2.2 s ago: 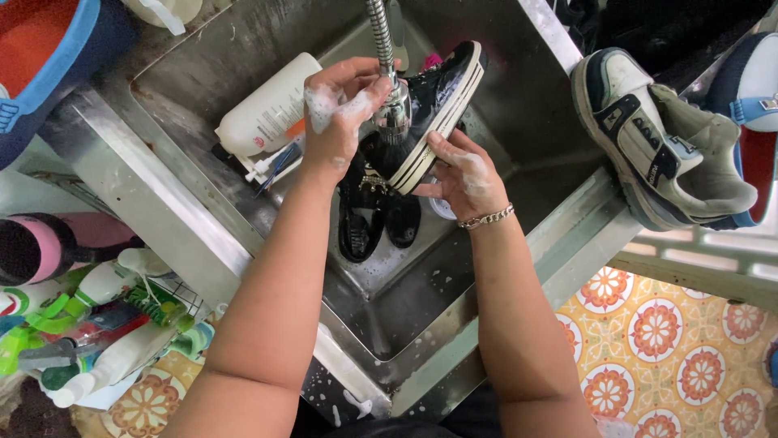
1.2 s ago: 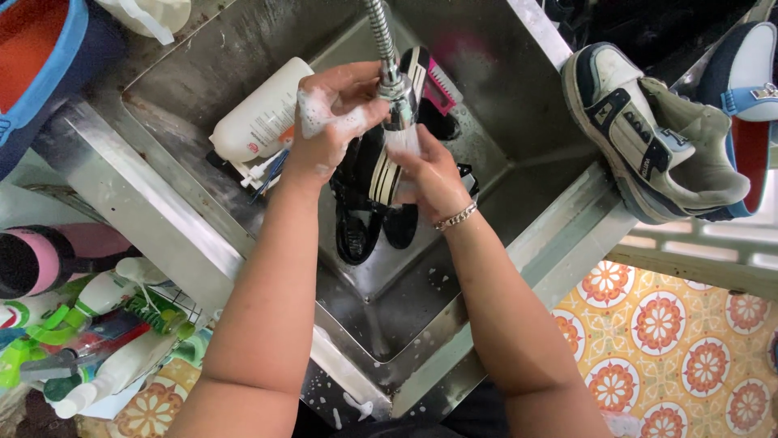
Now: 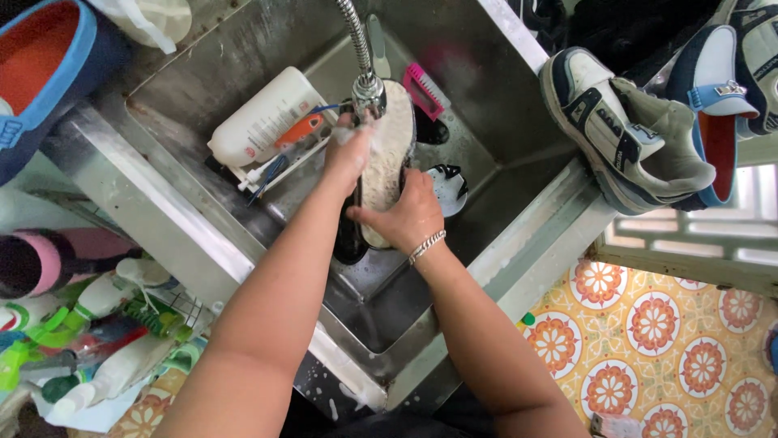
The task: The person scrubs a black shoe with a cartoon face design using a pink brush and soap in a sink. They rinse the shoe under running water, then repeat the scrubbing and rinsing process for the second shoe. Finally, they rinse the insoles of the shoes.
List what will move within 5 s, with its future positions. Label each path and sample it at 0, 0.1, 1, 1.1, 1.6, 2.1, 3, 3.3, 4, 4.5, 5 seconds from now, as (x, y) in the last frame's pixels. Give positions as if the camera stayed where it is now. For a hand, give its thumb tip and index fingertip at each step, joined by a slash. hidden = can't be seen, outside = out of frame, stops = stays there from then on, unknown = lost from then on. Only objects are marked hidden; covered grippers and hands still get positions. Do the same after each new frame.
black slip-on shoe with cartoon face: (384, 164) (383, 159) (390, 162) (386, 165) (367, 166) (366, 161) (400, 114) (390, 134) (439, 103) (470, 108) (483, 113)
left hand: (369, 128)/(352, 114) (366, 121)/(365, 126) (370, 118)/(357, 125) (372, 124)/(352, 133) (345, 112)/(375, 121) (345, 123)/(340, 135) (363, 115)/(364, 119) (366, 119)/(361, 115) (391, 143)/(363, 128) (388, 135)/(374, 119) (387, 117)/(400, 118)
right hand: (354, 216)/(406, 176) (363, 194)/(407, 169) (386, 165)/(436, 139) (388, 158)/(425, 140) (395, 160)/(408, 138) (394, 157)/(375, 165) (386, 160)/(388, 132) (385, 152)/(381, 150) (411, 146)/(438, 125) (430, 146)/(482, 125) (446, 142)/(481, 118)

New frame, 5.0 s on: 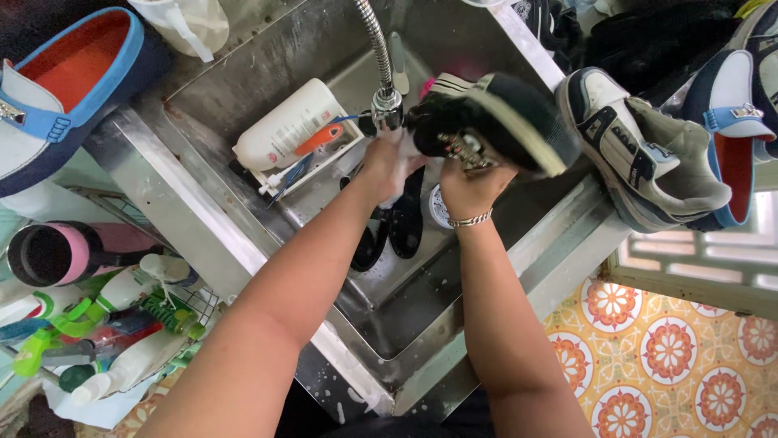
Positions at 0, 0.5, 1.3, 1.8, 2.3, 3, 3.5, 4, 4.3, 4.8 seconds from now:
black slip-on shoe with cartoon face: (492, 124) (475, 144) (427, 146) (423, 151) (435, 131) (489, 79) (456, 194) (570, 118) (503, 77) (254, 112)
flexible chrome faucet sprayer: (387, 97) (387, 97) (410, 88) (413, 87) (410, 90) (386, 95) stops
left hand: (399, 125)/(413, 127) (346, 107)/(372, 107) (406, 91)/(416, 85) (408, 90)/(419, 85) (407, 96)/(417, 92) (385, 99)/(396, 86) (414, 135)/(419, 139) (483, 206)/(468, 123) (403, 178)/(405, 119) (272, 220)/(286, 187)
right hand: (455, 151)/(490, 129) (447, 125)/(519, 134) (442, 146)/(432, 154) (442, 144)/(423, 153) (443, 142)/(435, 144) (459, 142)/(523, 102) (472, 174)/(506, 160) (513, 167)/(579, 132) (533, 148)/(507, 124) (380, 128)/(377, 116)

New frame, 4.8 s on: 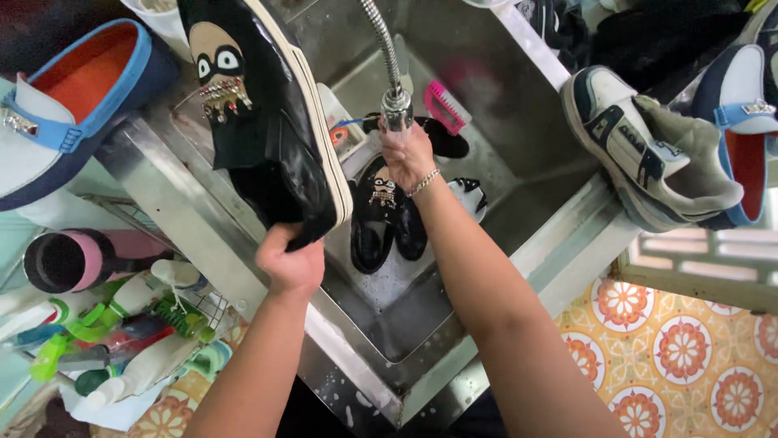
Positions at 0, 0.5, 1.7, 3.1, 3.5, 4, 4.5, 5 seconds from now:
black slip-on shoe with cartoon face: (267, 116) (315, 99) (312, 99) (595, 242) (601, 243) (602, 249) (612, 246) (612, 246)
black insole with grey underside: (411, 226) (411, 226) (411, 226) (408, 185) (405, 184) (405, 186) (393, 226) (390, 255)
left hand: (287, 223)/(300, 190) (306, 213)/(304, 186) (313, 215)/(292, 160) (410, 232)/(404, 223) (410, 229)/(402, 211) (403, 236)/(397, 225) (390, 231)/(383, 228) (388, 255)/(393, 226)
right hand: (391, 129)/(388, 117) (423, 83)/(409, 107) (349, 188)/(341, 171) (636, 272)/(620, 245) (630, 290)/(619, 265) (626, 279)/(618, 254) (693, 284)/(667, 252) (468, 294)/(490, 257)

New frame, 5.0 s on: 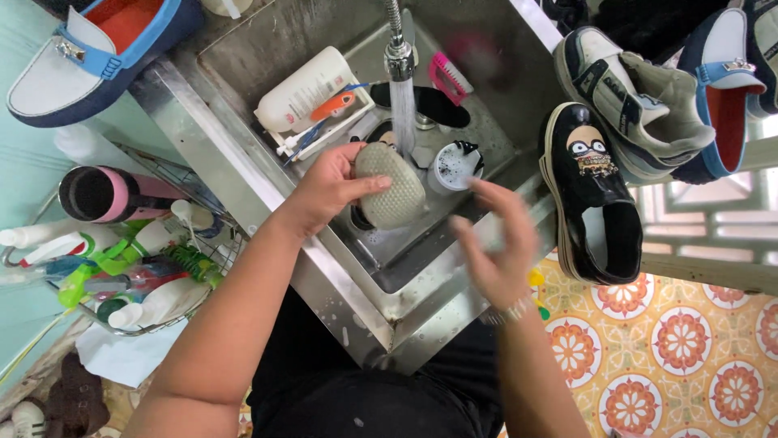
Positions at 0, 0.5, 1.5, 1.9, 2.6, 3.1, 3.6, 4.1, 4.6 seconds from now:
black insole with grey underside: (389, 185) (405, 177) (410, 183) (413, 154) (408, 151) (435, 114) (435, 114) (388, 152) (364, 107)
left hand: (386, 179)/(393, 159) (392, 116)/(400, 125) (427, 114)/(428, 129) (429, 107)/(433, 118) (413, 98)/(404, 99) (356, 21)/outside unknown
right hand: (455, 220)/(475, 182) (407, 155)/(408, 142) (415, 141)/(409, 126) (438, 125)/(444, 120) (410, 169)/(407, 139) (431, 156)/(441, 87) (433, 146)/(438, 81) (418, 126)/(412, 139) (400, 86)/(413, 83)

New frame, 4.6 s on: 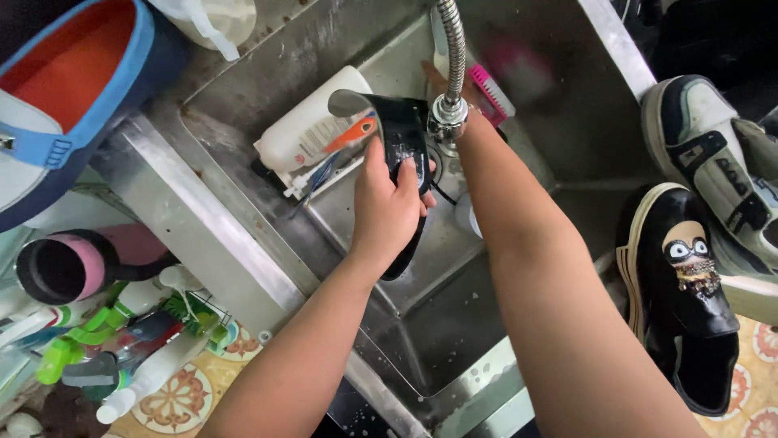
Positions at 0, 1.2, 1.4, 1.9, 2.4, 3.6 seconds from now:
black insole with grey underside: (399, 136) (422, 121) (434, 121) (444, 348) (491, 420) (468, 396)
small grey and white brush: (439, 43) (455, 18) (527, 97) (518, 215) (591, 351) (545, 378)
left hand: (411, 157)/(408, 143) (423, 137)/(430, 135) (436, 135)/(448, 121) (436, 372)/(450, 338) outside/(450, 423) outside/(437, 386)
right hand: (425, 70)/(440, 64) (466, 47)/(468, 21) (510, 128)/(518, 99) (523, 226)/(529, 213) (575, 336)/(582, 315) (520, 357)/(535, 344)

